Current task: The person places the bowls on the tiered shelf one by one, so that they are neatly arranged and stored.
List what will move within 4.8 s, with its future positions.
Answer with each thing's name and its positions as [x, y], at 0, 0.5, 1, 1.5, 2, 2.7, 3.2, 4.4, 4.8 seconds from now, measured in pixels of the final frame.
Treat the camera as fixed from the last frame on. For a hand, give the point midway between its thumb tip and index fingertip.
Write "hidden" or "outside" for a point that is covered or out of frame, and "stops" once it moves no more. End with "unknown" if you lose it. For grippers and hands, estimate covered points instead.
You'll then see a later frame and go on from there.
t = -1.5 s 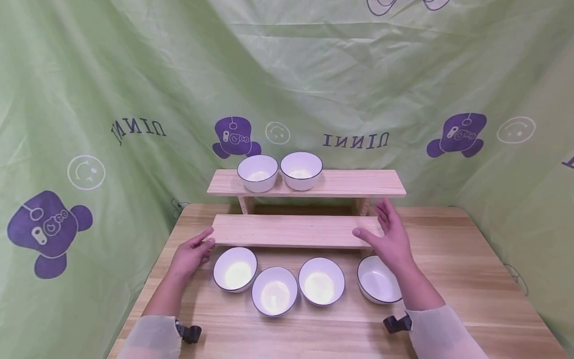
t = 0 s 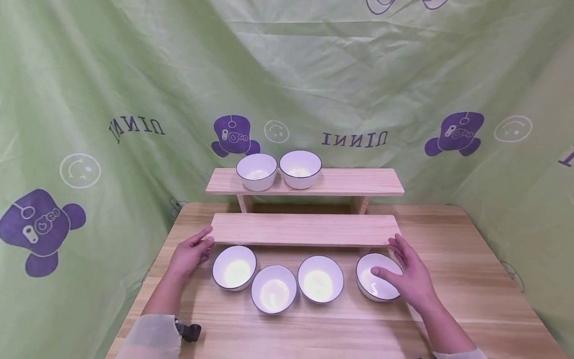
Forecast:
white bowl with dark rim: [379, 277] [379, 277] [379, 277] [380, 278] [382, 276] [384, 259] [381, 244] [371, 199] [362, 189]
right hand: [387, 252] [384, 262] [383, 272] [384, 278] [385, 276] [388, 261] [387, 244] [377, 199] [368, 187]

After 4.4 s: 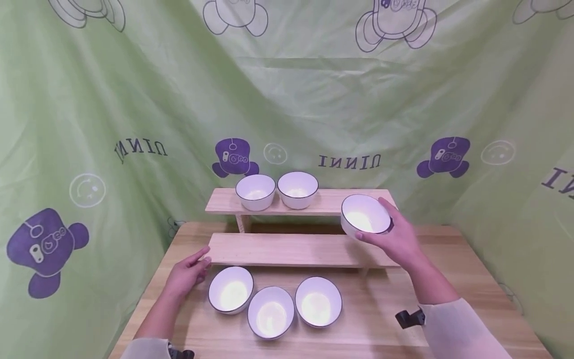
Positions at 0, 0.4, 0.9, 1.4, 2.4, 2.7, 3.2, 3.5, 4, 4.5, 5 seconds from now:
white bowl with dark rim: [366, 216] [357, 207] [352, 199] [348, 195] [343, 192] stops
right hand: [371, 217] [363, 205] [357, 196] [354, 191] [349, 187] unknown

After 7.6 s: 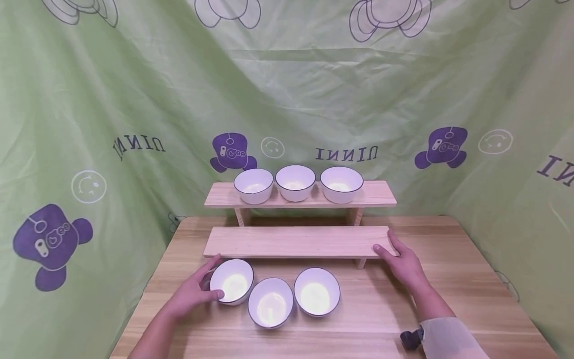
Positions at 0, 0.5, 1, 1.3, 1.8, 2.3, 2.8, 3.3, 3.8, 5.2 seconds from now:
white bowl with dark rim: [231, 282] [232, 282] [232, 281] [232, 281] [228, 271] [233, 262] [243, 252] [254, 245] [266, 239] [307, 230]
left hand: [220, 275] [226, 283] [228, 284] [228, 283] [224, 274] [230, 263] [240, 251] [250, 244] [264, 239] [304, 228]

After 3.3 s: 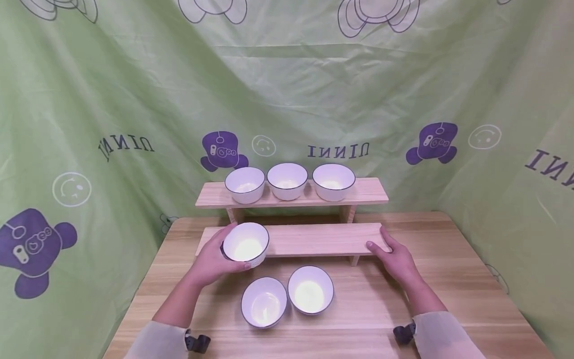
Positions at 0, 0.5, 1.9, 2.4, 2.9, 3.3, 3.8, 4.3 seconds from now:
white bowl with dark rim: [246, 245] [259, 239] [299, 229] [311, 230] [326, 231] [334, 231] stops
left hand: [242, 244] [256, 239] [296, 227] [308, 228] [323, 229] [331, 229] stops

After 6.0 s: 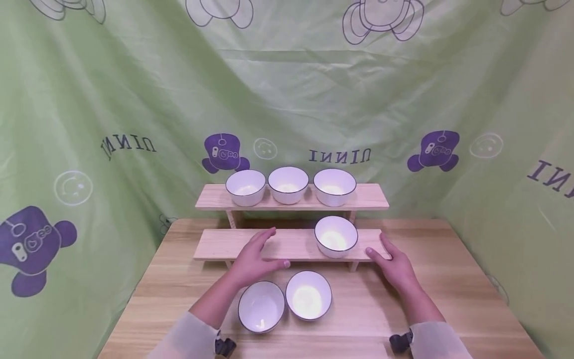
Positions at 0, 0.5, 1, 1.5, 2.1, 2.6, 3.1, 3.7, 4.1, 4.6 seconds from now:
white bowl with dark rim: [262, 307] [262, 307] [262, 307] [262, 307] [259, 306] [260, 307] [258, 307] [256, 293] [259, 281] [264, 268]
left hand: [283, 246] [267, 259] [260, 274] [255, 291] [256, 306] [257, 308] [258, 307] [254, 294] [257, 281] [263, 268]

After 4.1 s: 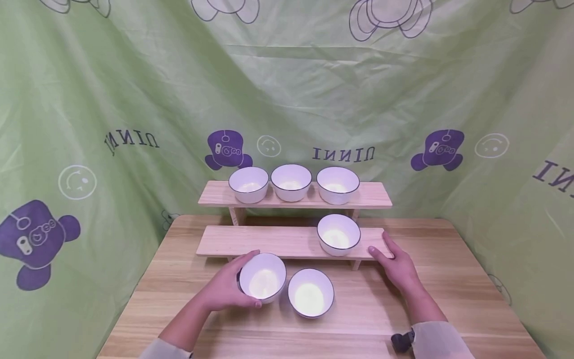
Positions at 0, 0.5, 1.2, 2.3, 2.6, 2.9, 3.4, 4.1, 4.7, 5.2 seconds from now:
white bowl with dark rim: [263, 278] [268, 266] [282, 251] [292, 238] stops
left hand: [260, 278] [265, 266] [280, 249] [289, 235] [291, 233] [291, 232] [285, 236] [280, 257] [286, 276] [297, 285]

